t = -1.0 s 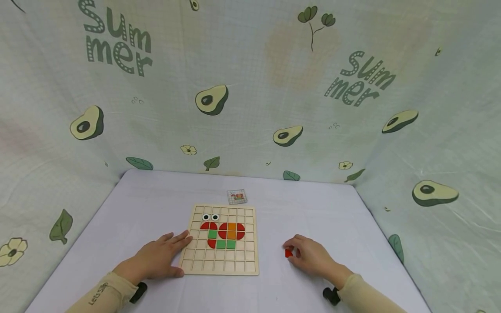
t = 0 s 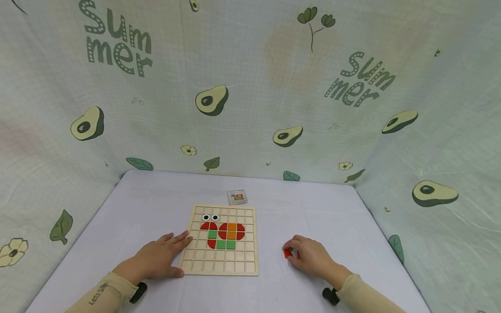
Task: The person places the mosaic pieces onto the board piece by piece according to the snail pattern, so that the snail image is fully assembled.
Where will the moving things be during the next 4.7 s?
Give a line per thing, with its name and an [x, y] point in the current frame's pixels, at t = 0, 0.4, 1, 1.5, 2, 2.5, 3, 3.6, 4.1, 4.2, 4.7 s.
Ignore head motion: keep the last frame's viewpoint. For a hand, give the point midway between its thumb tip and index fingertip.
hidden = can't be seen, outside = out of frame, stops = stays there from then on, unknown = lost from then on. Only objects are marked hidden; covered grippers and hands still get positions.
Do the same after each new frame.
red quarter-circle mosaic piece: [287, 253] [286, 250] [267, 240] [247, 239] [240, 243] stops
right hand: [289, 258] [288, 255] [267, 245] [247, 243] [240, 247] [239, 249] [237, 249] [240, 250] [243, 247] [244, 247] unknown

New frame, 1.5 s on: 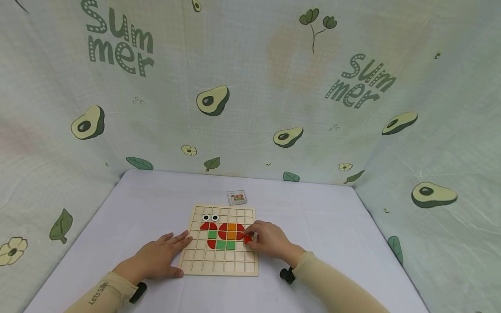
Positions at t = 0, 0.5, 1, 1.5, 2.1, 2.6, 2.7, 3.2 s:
red quarter-circle mosaic piece: [247, 239] [240, 244] stops
right hand: [247, 243] [240, 247] [239, 249] [237, 250] [240, 250] [243, 248] [244, 247] unknown

